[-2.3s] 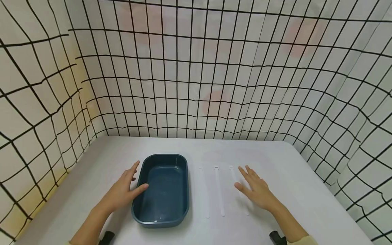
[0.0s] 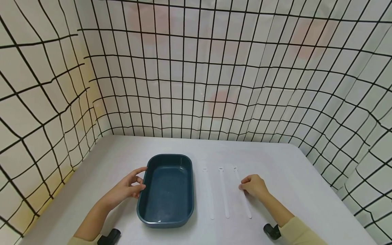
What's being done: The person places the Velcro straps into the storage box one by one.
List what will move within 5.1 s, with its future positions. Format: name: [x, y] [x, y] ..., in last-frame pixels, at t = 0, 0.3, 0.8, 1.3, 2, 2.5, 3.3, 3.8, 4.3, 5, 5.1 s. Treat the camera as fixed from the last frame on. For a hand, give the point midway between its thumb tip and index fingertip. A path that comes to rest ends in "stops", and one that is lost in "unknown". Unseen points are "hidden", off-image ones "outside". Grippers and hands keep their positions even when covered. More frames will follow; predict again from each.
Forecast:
white Velcro strap: [243, 191] [242, 191] [239, 186] [232, 184] [220, 184] [209, 186] [188, 181] [174, 184] [162, 185] [155, 187] [156, 186]
right hand: [244, 186] [243, 185] [241, 180] [234, 177] [222, 176] [211, 178] [190, 172] [176, 174] [165, 176] [159, 179] [159, 178]

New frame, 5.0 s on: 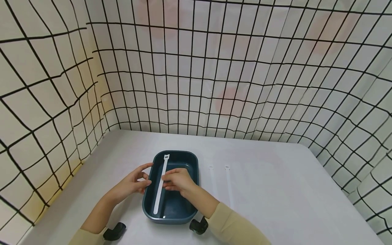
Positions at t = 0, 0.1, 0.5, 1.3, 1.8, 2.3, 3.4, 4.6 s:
right hand: [165, 175] [165, 175] [165, 178] [164, 182] [163, 184] [164, 184] [169, 178] [215, 171]

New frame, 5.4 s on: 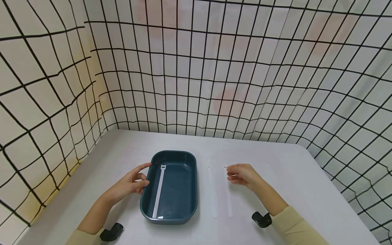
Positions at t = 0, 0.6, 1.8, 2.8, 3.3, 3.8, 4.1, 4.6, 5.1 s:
white Velcro strap: [228, 191] [228, 191] [228, 190] [223, 181] [219, 179] [214, 179] [209, 179] [202, 178] [194, 178]
right hand: [230, 169] [230, 176] [229, 181] [226, 171] [222, 168] [217, 168] [212, 168] [204, 166] [197, 166]

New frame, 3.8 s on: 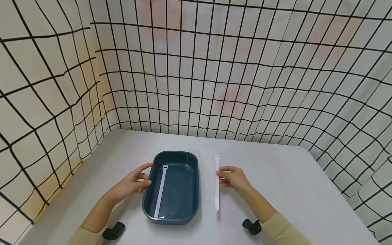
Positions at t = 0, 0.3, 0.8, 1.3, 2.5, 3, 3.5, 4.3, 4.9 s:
white Velcro strap: [217, 182] [213, 182] [206, 182] [198, 182] [181, 182] [173, 180] [168, 181] [169, 184] [166, 186]
right hand: [220, 171] [216, 171] [208, 170] [200, 169] [184, 168] [177, 167] [172, 170] [173, 176] [171, 179]

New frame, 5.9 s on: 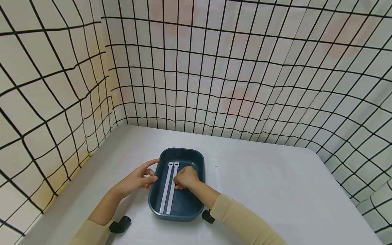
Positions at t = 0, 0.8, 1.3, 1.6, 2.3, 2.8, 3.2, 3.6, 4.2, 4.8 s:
right hand: [178, 179] [177, 165] [189, 165] [200, 167] [216, 167] [223, 173] [223, 174] [222, 177] [221, 181] [219, 181]

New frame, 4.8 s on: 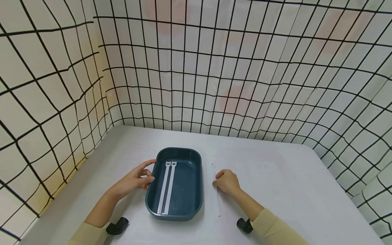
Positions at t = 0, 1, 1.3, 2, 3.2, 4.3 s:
white Velcro strap: [217, 189] [217, 183] [215, 181] [206, 179] [184, 178] [172, 182]
right hand: [218, 181] [217, 175] [215, 173] [208, 171] [188, 170] [176, 173]

